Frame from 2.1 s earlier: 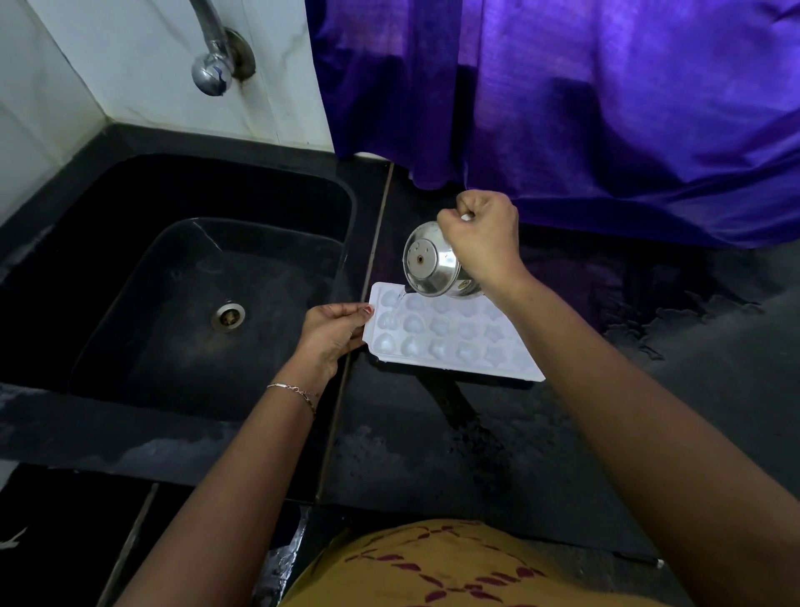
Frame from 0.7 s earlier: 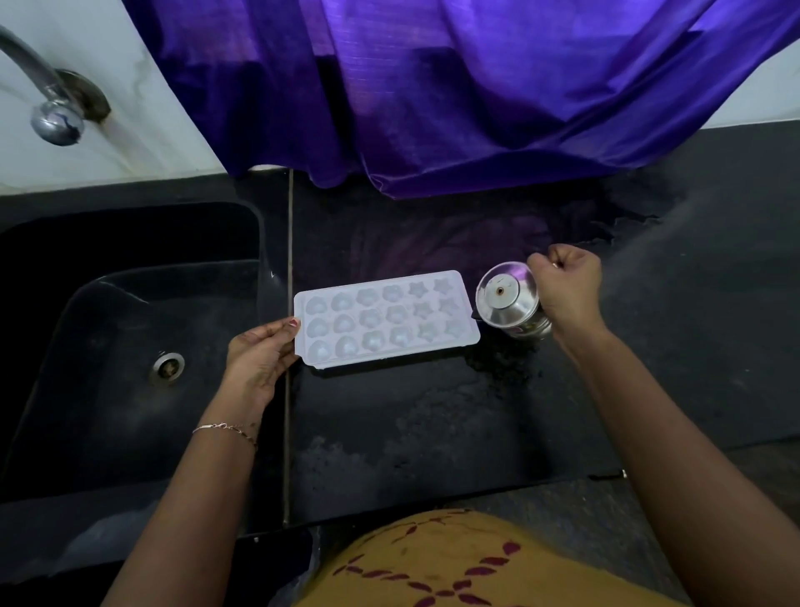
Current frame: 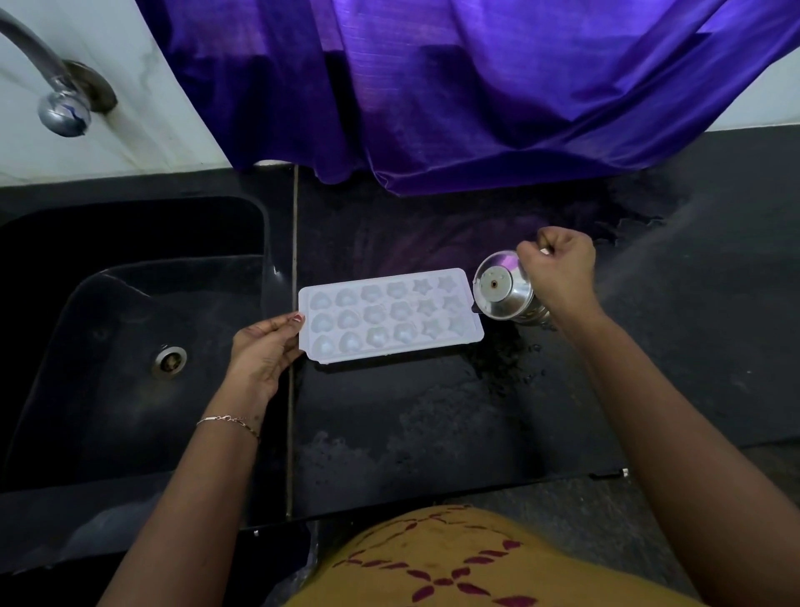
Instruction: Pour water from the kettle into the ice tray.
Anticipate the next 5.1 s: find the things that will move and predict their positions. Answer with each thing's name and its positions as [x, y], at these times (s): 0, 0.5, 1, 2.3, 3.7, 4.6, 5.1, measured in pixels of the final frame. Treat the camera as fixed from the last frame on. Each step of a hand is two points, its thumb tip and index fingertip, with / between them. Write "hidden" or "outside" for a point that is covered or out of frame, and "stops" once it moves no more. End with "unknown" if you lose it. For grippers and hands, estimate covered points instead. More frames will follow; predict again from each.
small steel kettle: [508, 288] [506, 282] [492, 285] [472, 280] [449, 269] [424, 276] [413, 272]
right hand: [526, 250]/[539, 266] [523, 244]/[539, 261] [515, 246]/[540, 254] [488, 239]/[508, 251] [461, 222]/[483, 236] [435, 230]/[459, 239] [420, 226]/[445, 236]

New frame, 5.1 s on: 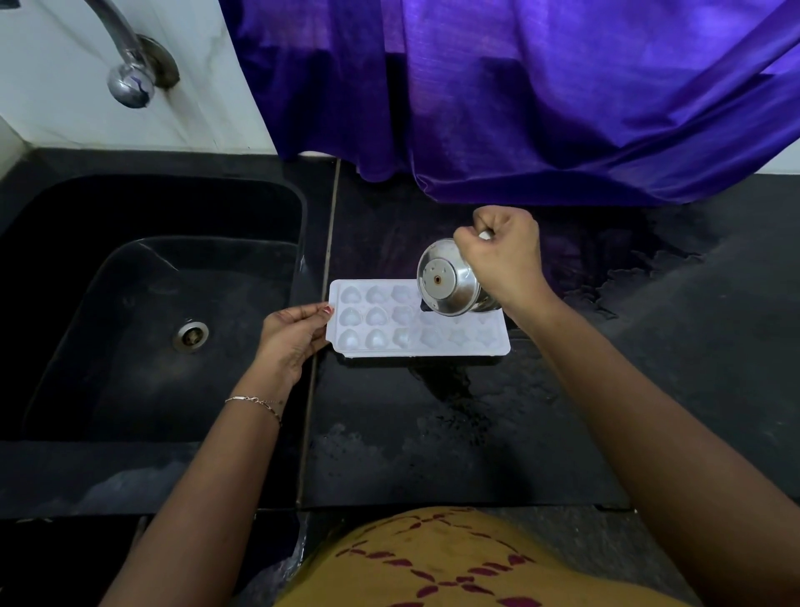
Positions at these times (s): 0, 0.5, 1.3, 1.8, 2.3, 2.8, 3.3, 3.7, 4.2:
small steel kettle: [454, 278] [455, 268] [442, 272] [410, 280] [408, 269] [408, 281] [377, 277] [366, 276] [370, 270]
right hand: [465, 232]/[492, 246] [466, 220]/[492, 234] [460, 228]/[486, 237] [418, 236]/[440, 247] [415, 224]/[439, 233] [420, 237]/[442, 247] [385, 231]/[407, 241] [369, 228]/[393, 239] [373, 222]/[397, 234]

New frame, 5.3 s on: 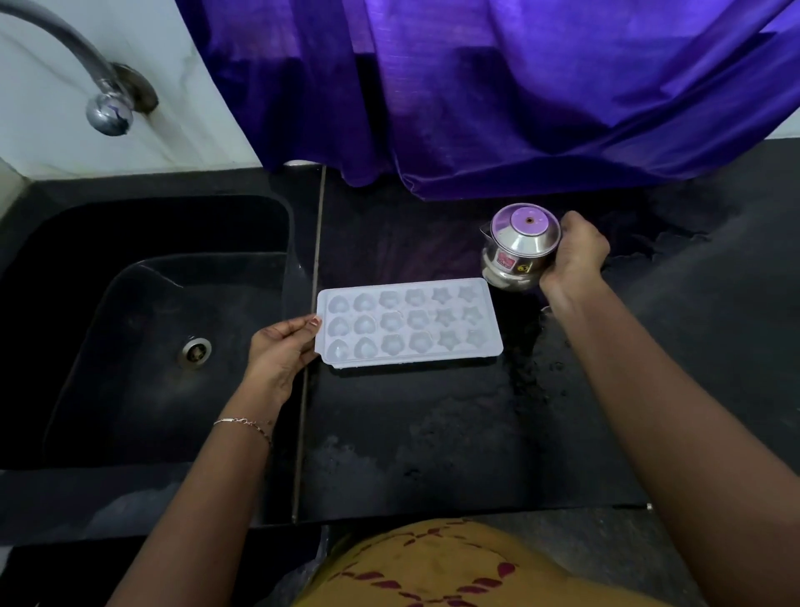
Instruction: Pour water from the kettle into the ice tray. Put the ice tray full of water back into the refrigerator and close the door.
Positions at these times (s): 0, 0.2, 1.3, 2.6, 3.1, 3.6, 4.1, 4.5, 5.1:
white ice tray: [408, 323] [407, 322] [407, 322] [390, 319] [309, 355] [177, 561] outside outside hidden
left hand: [319, 322]/[321, 320] [319, 323]/[321, 319] [320, 322]/[320, 317] [301, 328]/[301, 315] [198, 406]/[196, 390] outside outside unknown
right hand: [553, 229]/[566, 230] [554, 230]/[563, 230] [575, 225]/[573, 253] [473, 308]/[474, 293] [395, 313]/[390, 298] [260, 440]/[245, 423] outside outside unknown

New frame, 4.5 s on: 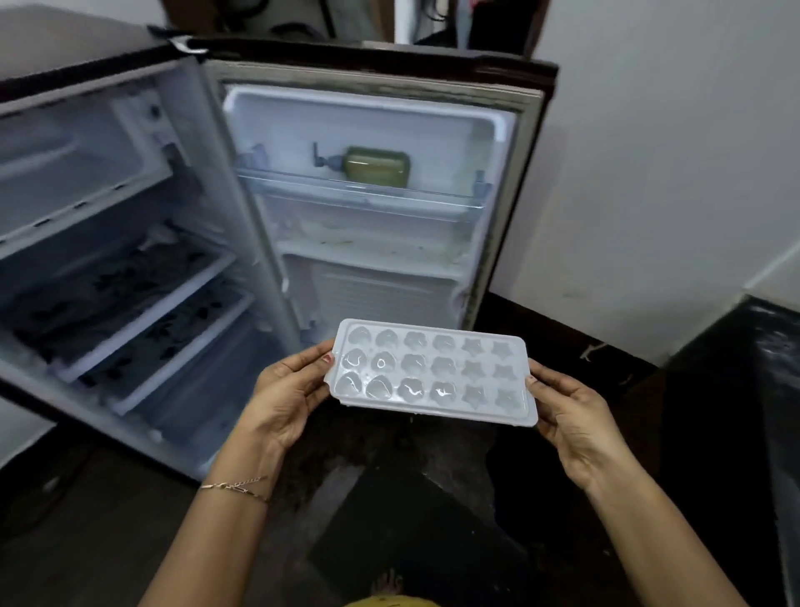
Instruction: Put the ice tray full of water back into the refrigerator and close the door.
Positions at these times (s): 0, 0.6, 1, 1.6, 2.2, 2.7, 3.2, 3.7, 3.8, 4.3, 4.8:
white ice tray: [430, 372] [259, 333] [199, 291] [109, 220] [36, 180] [39, 194] [40, 194] [39, 185] stops
maroon refrigerator door: [369, 219] [369, 219] [369, 219] [369, 219] [369, 219] [369, 219] [369, 219] [369, 219] [369, 219] [369, 219] [431, 206]
left hand: [336, 361]/[340, 347] [152, 371]/[152, 357] [100, 349]/[93, 339] [19, 282]/[6, 270] outside outside outside outside outside [149, 179]/[80, 166] [279, 129]/[227, 95]
right hand: [525, 377]/[522, 360] [337, 298]/[334, 289] [273, 245]/[271, 238] [192, 186]/[171, 174] [127, 161]/[99, 151] [86, 147]/[86, 148] [96, 152]/[91, 146] [122, 162]/[116, 152] [130, 164]/[119, 155] [252, 151]/[232, 146] [412, 64]/[402, 45]

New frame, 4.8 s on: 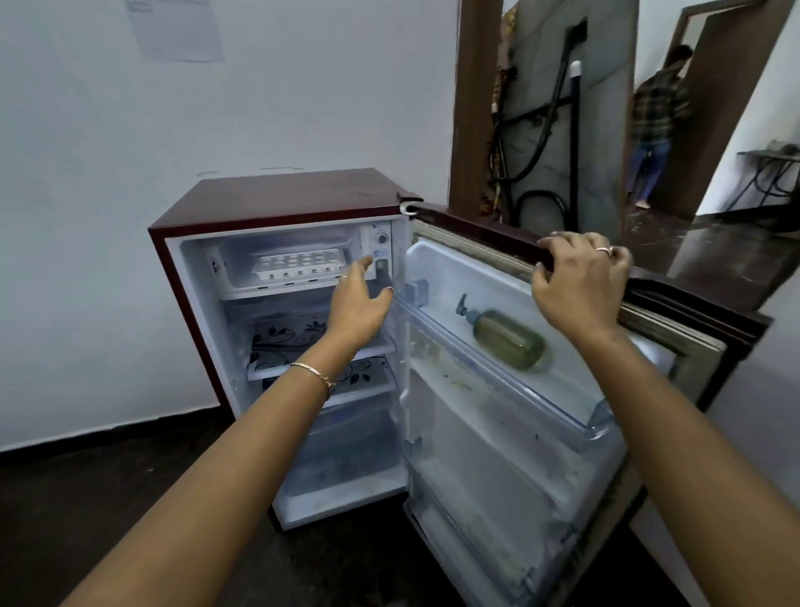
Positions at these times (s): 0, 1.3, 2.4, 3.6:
maroon refrigerator door: [531, 400] [379, 451] [310, 353] [290, 321]
left hand: [389, 285]/[369, 253] [270, 340]/[262, 305] [151, 268]/[162, 240] [197, 239]/[175, 224]
right hand: [545, 263]/[546, 245] [378, 259]/[401, 255] [242, 245]/[261, 221] [236, 238]/[258, 217]

